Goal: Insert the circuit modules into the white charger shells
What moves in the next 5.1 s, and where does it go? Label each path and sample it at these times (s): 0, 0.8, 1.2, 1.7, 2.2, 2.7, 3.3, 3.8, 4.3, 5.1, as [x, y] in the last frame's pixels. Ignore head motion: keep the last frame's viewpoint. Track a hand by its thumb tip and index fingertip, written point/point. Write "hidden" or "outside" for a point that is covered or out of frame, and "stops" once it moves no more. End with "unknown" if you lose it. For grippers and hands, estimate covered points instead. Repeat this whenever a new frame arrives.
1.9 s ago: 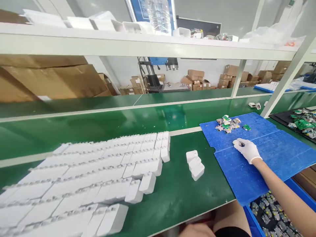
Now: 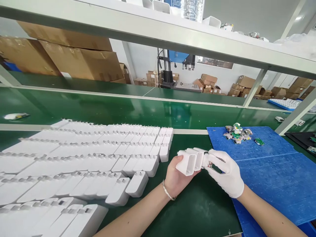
bunch of three white charger shells: [192, 161] [192, 161] [190, 158] [193, 162] [192, 162] [192, 165] [191, 164] [195, 167] [193, 162] [191, 156]
green and white circuit module: [206, 161] [207, 161] [216, 160] [210, 159] [210, 162] [209, 165] [208, 163] [210, 167] [206, 162] [204, 157]
left hand: [183, 153]/[193, 153] [186, 153]/[194, 154] [181, 152]/[189, 151] [182, 153]/[193, 153] [181, 156]/[191, 155] [181, 158]/[194, 155] [181, 158]/[193, 154] [187, 157]/[194, 160] [186, 154]/[198, 155] [187, 152]/[195, 150]
right hand: [209, 167]/[206, 156] [208, 167]/[205, 158] [218, 167]/[220, 156] [213, 167]/[214, 156] [212, 169]/[213, 158] [211, 171]/[208, 161] [212, 168]/[206, 159] [215, 164]/[204, 152] [216, 160]/[210, 148] [259, 143]/[263, 144]

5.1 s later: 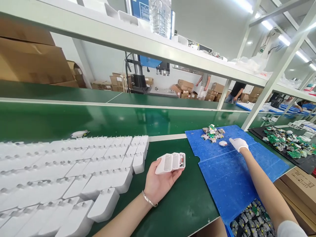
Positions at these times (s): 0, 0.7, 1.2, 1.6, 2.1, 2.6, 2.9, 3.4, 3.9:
bunch of three white charger shells: [171, 163] [172, 165] [174, 169] [173, 170] [173, 170] [174, 171] [175, 171] stops
green and white circuit module: [182, 160] [184, 163] hidden hidden hidden hidden hidden [188, 172] [188, 167]
green and white circuit module: [223, 143] [200, 155] [175, 172] [174, 175] [172, 176] [174, 175] [169, 176] [166, 174] [174, 169]
left hand: [164, 159]/[173, 156] [166, 160]/[173, 158] [166, 164]/[177, 161] [167, 165]/[177, 161] [166, 164]/[178, 161] [167, 165]/[178, 162] [169, 165]/[178, 164] [169, 161]/[183, 161] [169, 163]/[177, 161]
right hand: [231, 140]/[233, 141] [199, 156]/[203, 149] [189, 174]/[184, 166] [189, 176]/[184, 170] [189, 177]/[185, 170] [189, 176]/[186, 170] [184, 174]/[177, 169] [177, 167]/[173, 160] [206, 133]/[207, 131]

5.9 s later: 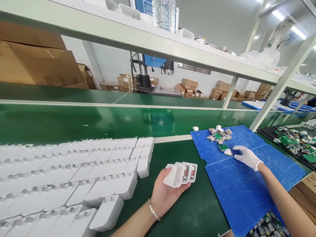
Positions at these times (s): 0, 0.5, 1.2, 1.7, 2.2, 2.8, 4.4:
bunch of three white charger shells: [180, 174] [181, 174] [175, 175] [174, 176] [177, 178] [179, 175] [181, 172]
green and white circuit module: [228, 152] [239, 148] [183, 180] [182, 181] [183, 184] [188, 182] [176, 173]
left hand: [175, 167]/[181, 165] [175, 167]/[182, 165] [173, 168]/[183, 167] [173, 168]/[183, 167] [172, 172]/[185, 172] [176, 172]/[185, 166] [175, 165]/[186, 164]
right hand: [232, 155]/[232, 150] [235, 148]/[238, 150] [186, 182]/[179, 178] [187, 183]/[180, 178] [184, 188]/[176, 173] [191, 181]/[187, 182] [173, 167]/[175, 171]

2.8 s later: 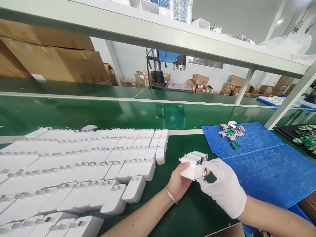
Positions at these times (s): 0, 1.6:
green and white circuit module: [200, 172] [189, 162]
left hand: [190, 162]/[198, 158] [189, 155]/[199, 156]
right hand: [204, 172]/[200, 172] [187, 157]/[188, 161]

